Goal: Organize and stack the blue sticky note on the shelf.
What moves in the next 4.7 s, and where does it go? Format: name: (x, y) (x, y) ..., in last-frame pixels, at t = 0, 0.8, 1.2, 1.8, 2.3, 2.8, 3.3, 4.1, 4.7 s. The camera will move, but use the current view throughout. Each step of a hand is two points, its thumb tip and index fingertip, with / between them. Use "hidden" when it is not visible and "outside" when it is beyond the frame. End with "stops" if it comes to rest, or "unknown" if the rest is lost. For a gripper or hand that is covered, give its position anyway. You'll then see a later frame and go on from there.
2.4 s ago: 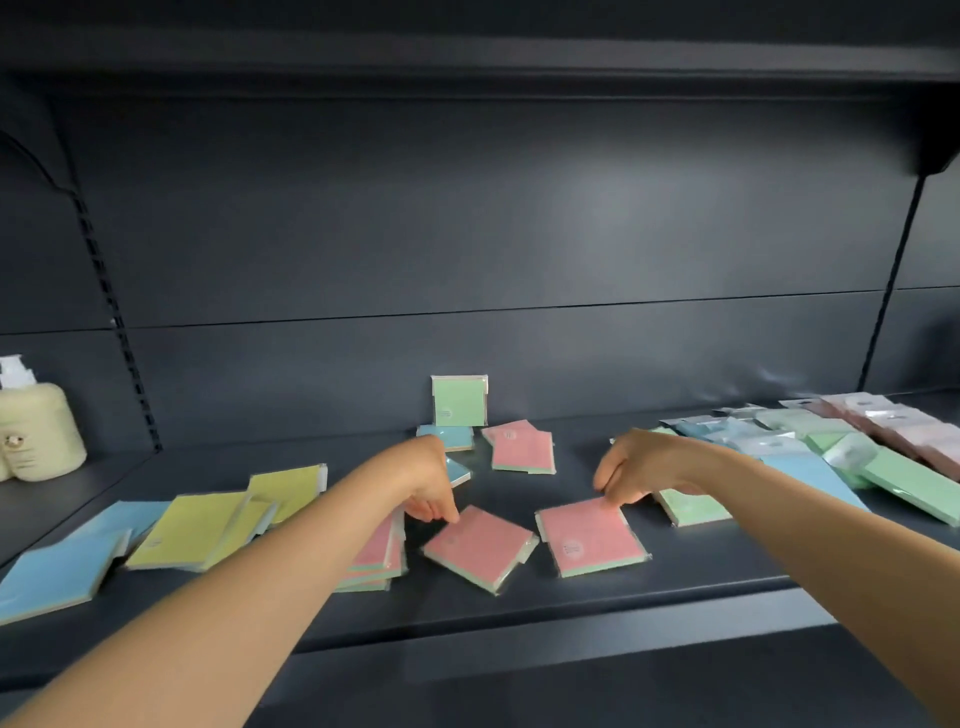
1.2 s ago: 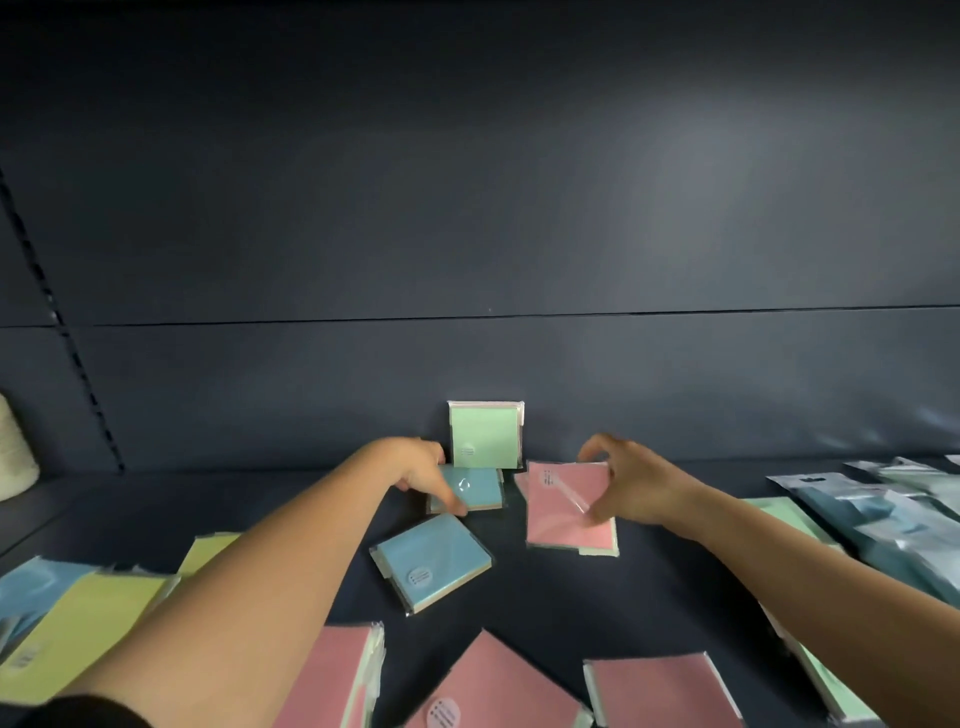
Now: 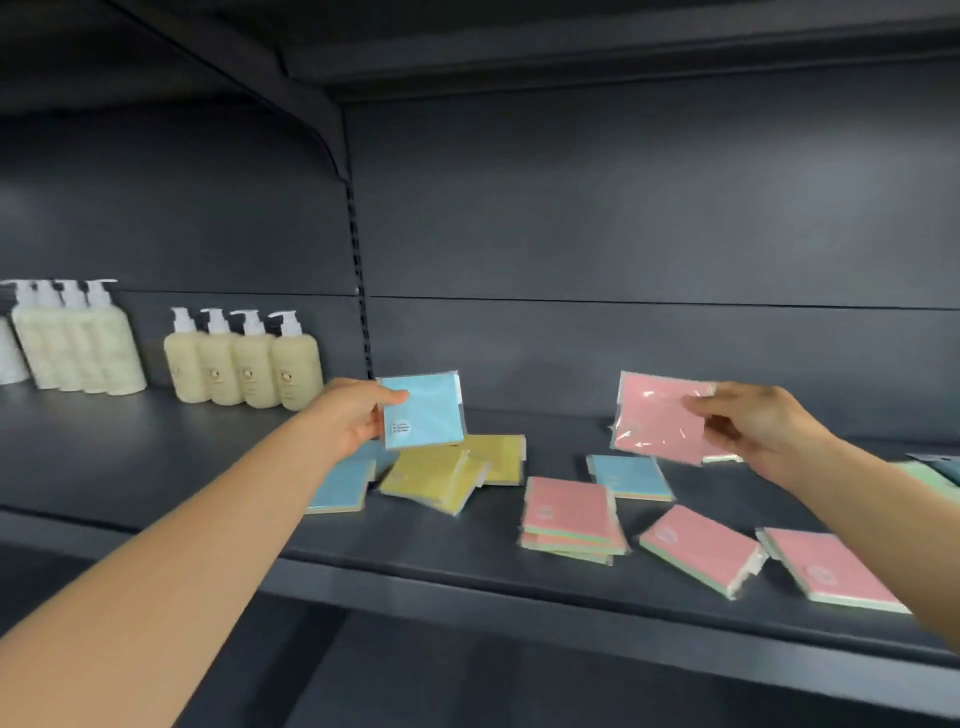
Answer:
blue sticky note pack: (422, 410) (333, 513) (340, 521) stops
blue sticky note pack: (630, 477) (630, 477) (630, 477) (623, 480) (616, 477) (588, 420) (399, 388) (321, 496) (325, 499)
pink sticky note pack: (665, 417) (639, 501) (744, 540) (735, 555) stops
pink sticky note pack: (707, 437) (707, 437) (707, 437) (707, 437) (718, 443) (709, 445) (677, 385) (542, 448) (670, 514)
left hand: (407, 401)/(406, 394) (322, 495)/(297, 498) (450, 448)/(437, 425) (624, 490)/(601, 459) (614, 484)/(605, 466) (575, 429)/(576, 412) (384, 392)/(380, 384) (303, 491)/(310, 486) (340, 447)/(325, 433)
right hand: (683, 408)/(684, 398) (661, 485)/(674, 475) (764, 524)/(784, 520) (751, 456)/(808, 451) (713, 451)/(722, 442) (717, 462)/(720, 450) (680, 370)/(699, 377) (562, 433)/(582, 429) (694, 491)/(722, 501)

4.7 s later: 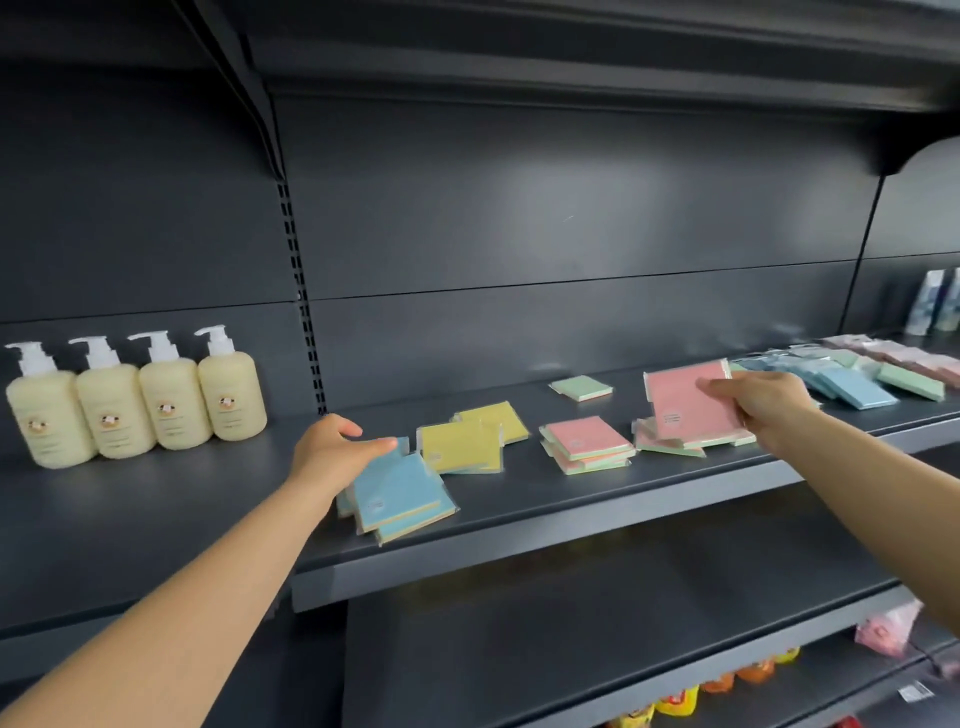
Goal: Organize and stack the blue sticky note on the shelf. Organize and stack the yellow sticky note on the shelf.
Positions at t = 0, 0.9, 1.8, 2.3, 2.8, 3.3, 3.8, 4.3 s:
green sticky note pack: (581, 387) (581, 387) (588, 381) (747, 361) (776, 394) (775, 391) (775, 391) hidden
pink sticky note pack: (693, 401) (676, 430) stops
left hand: (395, 437)/(362, 432) (591, 377)/(566, 372) (587, 378)/(588, 371) (749, 353)/(730, 349) (780, 400)/(765, 394) (715, 382)/(681, 362) (450, 449)/(416, 412) (385, 494)/(355, 443)
right hand: (691, 387)/(710, 388) (674, 396)/(685, 400) (613, 381)/(602, 371) (766, 355)/(777, 352) (805, 399)/(834, 391) (762, 386)/(743, 352) (577, 426)/(563, 373) (450, 461)/(448, 410)

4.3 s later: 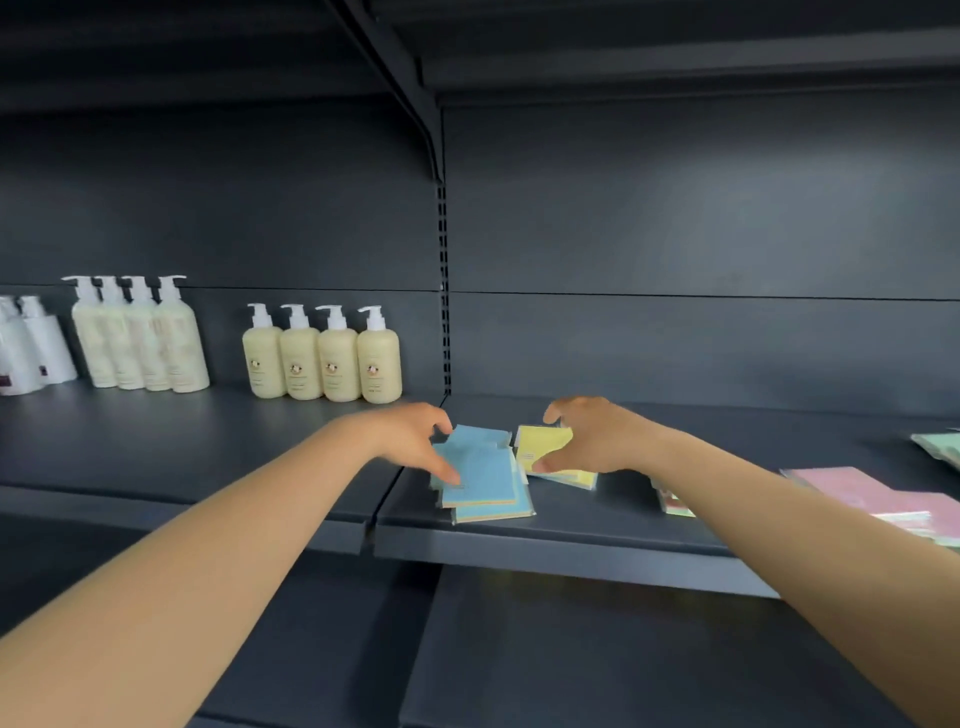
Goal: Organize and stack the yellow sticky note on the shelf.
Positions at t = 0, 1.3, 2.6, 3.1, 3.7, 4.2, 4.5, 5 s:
blue sticky note pack: (498, 509) (478, 485) (474, 377) (479, 378) (477, 375) (469, 370) stops
blue sticky note pack: (480, 474) (414, 436) (477, 361) (483, 360) (480, 355) hidden hidden hidden
blue sticky note pack: (465, 454) (465, 454) (465, 454) (465, 454) (465, 454) (469, 468) (452, 468) (409, 419)
left hand: (462, 477)/(452, 425) (390, 428)/(399, 419) (462, 377)/(469, 367) (466, 373)/(465, 364) (461, 377)/(450, 368) (468, 473)/(464, 441) (442, 483)/(439, 454) (393, 416)/(399, 403)
right hand: (529, 463)/(543, 413) (491, 475)/(499, 451) (497, 374)/(498, 362) (500, 372)/(502, 362) (502, 370)/(514, 360) (491, 430)/(509, 419) (476, 440)/(497, 437) (492, 423)/(499, 414)

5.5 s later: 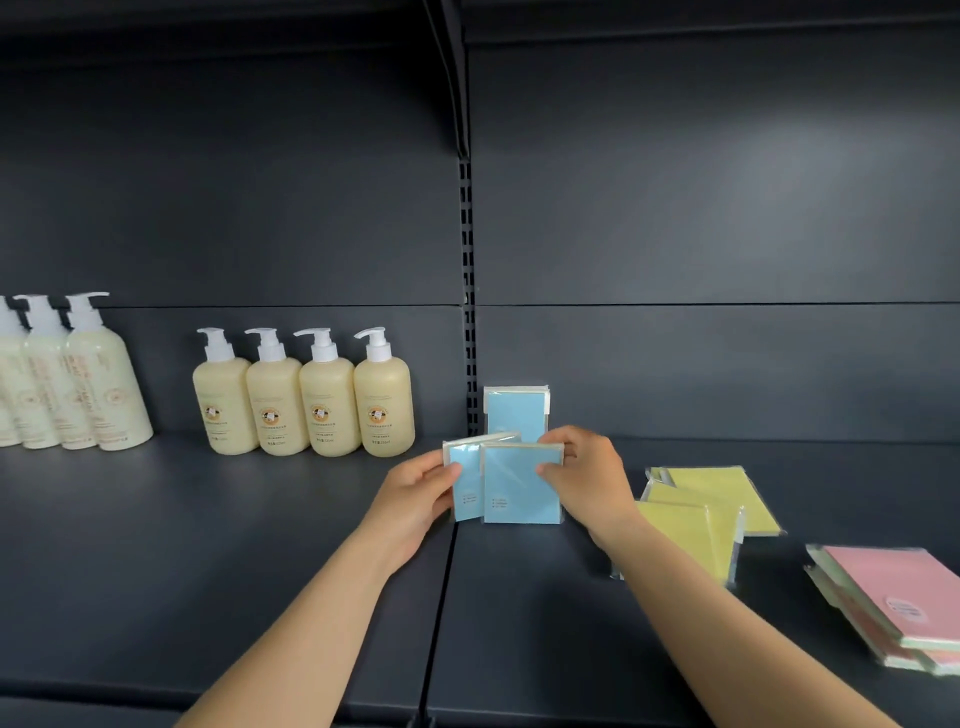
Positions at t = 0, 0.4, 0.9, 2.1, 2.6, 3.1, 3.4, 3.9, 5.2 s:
blue sticky note pack: (470, 477) (499, 447) (510, 434) hidden hidden hidden hidden hidden hidden
blue sticky note pack: (522, 483) (509, 489) (510, 470) (516, 424) stops
yellow sticky note pack: (675, 536) (675, 536) (675, 536) (675, 536) (675, 536) (665, 541) (652, 542) (578, 495) (628, 404)
yellow sticky note pack: (723, 537) (723, 537) (723, 537) (723, 537) (723, 537) (723, 537) (706, 524) (695, 532) (631, 444)
left hand: (458, 470)/(479, 454) (491, 494)/(504, 459) (487, 473)/(501, 443) (494, 430)/(501, 411) (506, 435)/(490, 413) (656, 530)/(601, 480) (653, 543)/(643, 515) (553, 481)/(559, 471) (601, 439)/(602, 435)
right hand: (548, 468)/(537, 447) (528, 471)/(541, 434) (542, 463)/(539, 434) (533, 426)/(541, 399) (591, 405)/(606, 385) (743, 517)/(751, 481) (740, 527)/(745, 495) (691, 546)/(736, 516) (646, 438)/(643, 423)

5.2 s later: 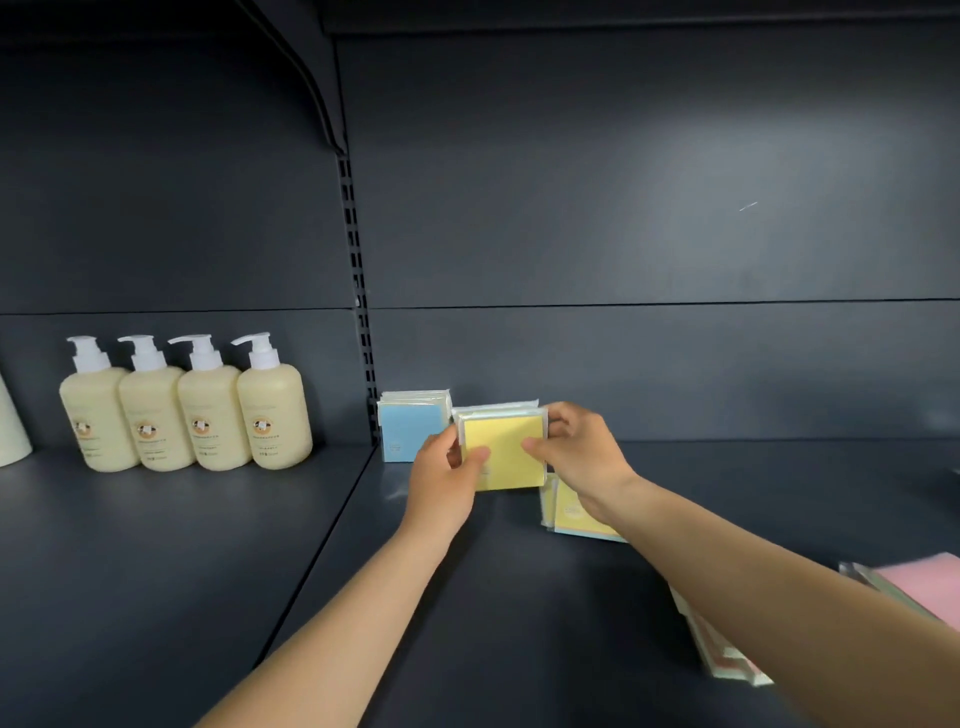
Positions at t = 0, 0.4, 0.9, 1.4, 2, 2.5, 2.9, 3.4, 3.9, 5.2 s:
yellow sticky note pack: (498, 410) (515, 388) (511, 389) (517, 386) (519, 392) (519, 392) hidden hidden hidden hidden
yellow sticky note pack: (502, 450) (519, 425) (513, 423) (519, 420) (537, 427) (521, 425) (529, 412) (529, 412) (529, 412) hidden
yellow sticky note pack: (585, 512) (585, 512) (585, 512) (585, 512) (598, 505) (602, 501) (592, 493) (510, 453) (514, 460) (510, 400)
yellow sticky note pack: (547, 503) (547, 503) (547, 503) (547, 503) (547, 503) (547, 503) (562, 501) (581, 500) (564, 471) (515, 436)
left hand: (480, 445)/(484, 441) (500, 423)/(503, 415) (495, 420)/(495, 416) (515, 424)/(493, 412) (525, 442)/(502, 433) (499, 429)/(477, 419) (569, 480)/(561, 462) (493, 442)/(498, 437) (511, 445)/(526, 436) (492, 435)/(487, 406)
right hand: (525, 444)/(523, 427) (534, 421)/(536, 409) (528, 416)/(531, 414) (592, 475)/(596, 450) (597, 505)/(596, 473) (600, 504)/(600, 475) (594, 489)/(590, 464) (592, 521)/(595, 496) (580, 474)/(587, 440) (522, 436)/(534, 424)

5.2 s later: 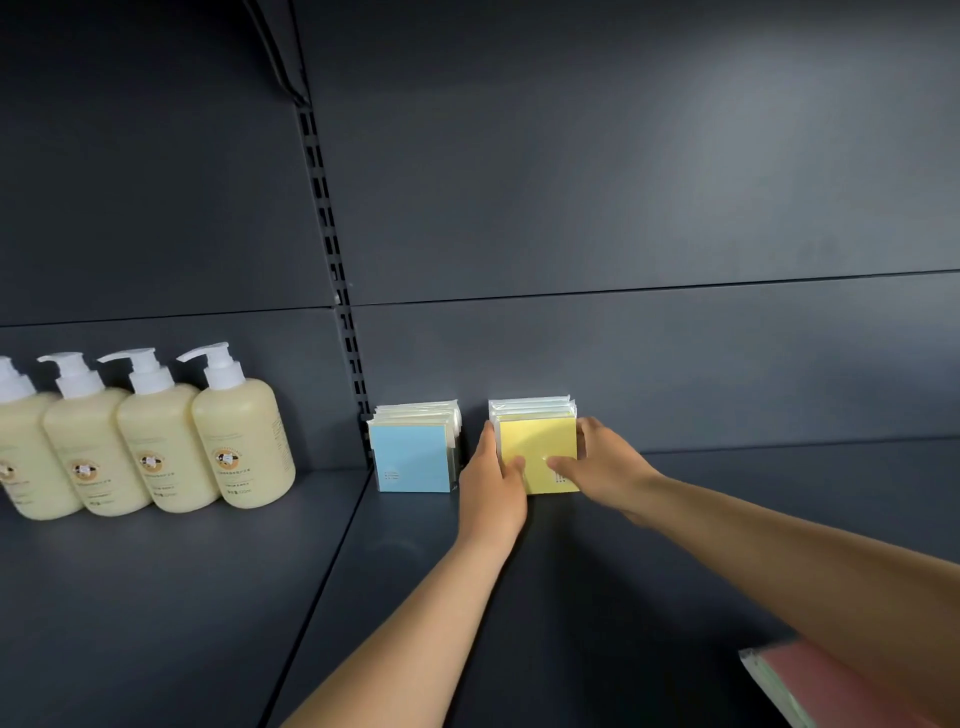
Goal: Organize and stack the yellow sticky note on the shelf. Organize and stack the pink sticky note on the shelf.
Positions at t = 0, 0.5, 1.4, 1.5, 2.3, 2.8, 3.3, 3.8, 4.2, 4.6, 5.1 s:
pink sticky note pack: (833, 691) (833, 691) (614, 551) (605, 541) (561, 541) (542, 540) (632, 502) (660, 450) (622, 401) (611, 396) (616, 395)
pink sticky note pack: hidden outside (907, 724) (934, 724) (751, 624) (707, 618) (692, 625) (725, 484) (657, 410) (639, 402) (641, 401)
pink sticky note pack: hidden outside outside outside outside outside (804, 651) (737, 534) (661, 441) (644, 430) (647, 430)
left hand: (512, 455)/(503, 418) (536, 472)/(500, 434) (698, 631)/(674, 585) (683, 622)/(657, 576) (696, 627)/(695, 573) (661, 616)/(688, 573) (750, 641)/(728, 575) (697, 554)/(715, 501) (627, 462)/(623, 418) (611, 447)/(604, 410) (614, 444)/(604, 411)
right hand: (548, 454)/(561, 436) (692, 529)/(681, 480) outside/(854, 609) outside/(899, 655) (848, 634)/(838, 568) outside (802, 641)/(817, 602) (740, 565)/(726, 491) (679, 459)/(684, 426) (656, 439)/(668, 420) (658, 437)/(673, 421)

